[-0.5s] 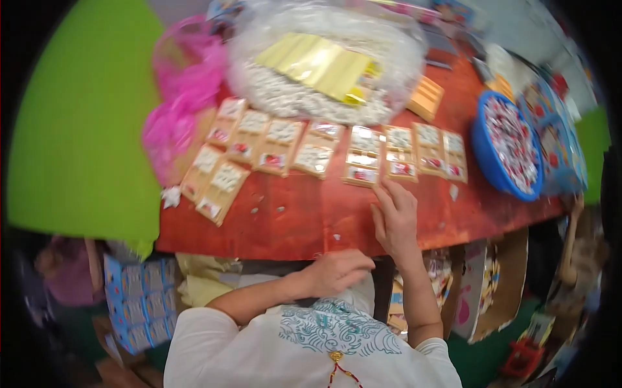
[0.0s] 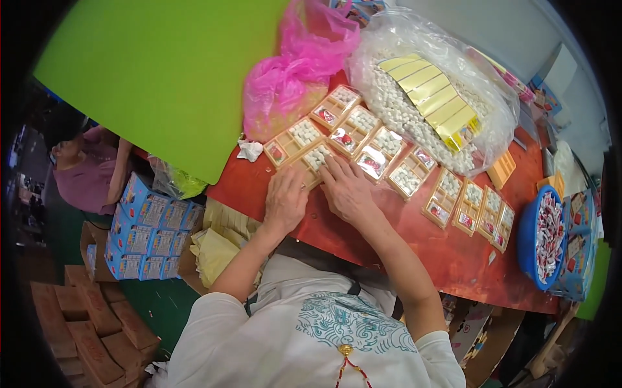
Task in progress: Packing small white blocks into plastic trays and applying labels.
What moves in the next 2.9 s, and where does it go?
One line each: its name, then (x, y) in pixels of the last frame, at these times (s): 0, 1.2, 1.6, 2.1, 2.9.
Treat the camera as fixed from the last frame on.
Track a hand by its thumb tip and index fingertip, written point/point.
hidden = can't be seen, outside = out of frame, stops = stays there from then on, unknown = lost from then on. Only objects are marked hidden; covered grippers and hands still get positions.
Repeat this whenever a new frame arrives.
orange plastic tray of white blocks: (312, 164) (331, 204) (329, 209) (340, 210) (341, 220)
left hand: (304, 190)/(301, 169) (313, 215)/(319, 200) (329, 222)/(332, 199) (334, 235)/(333, 202) (430, 135)/(434, 143)
right hand: (328, 187)/(325, 166) (344, 203)/(348, 181) (337, 206)/(334, 184) (381, 177)/(382, 158) (454, 133)/(460, 123)

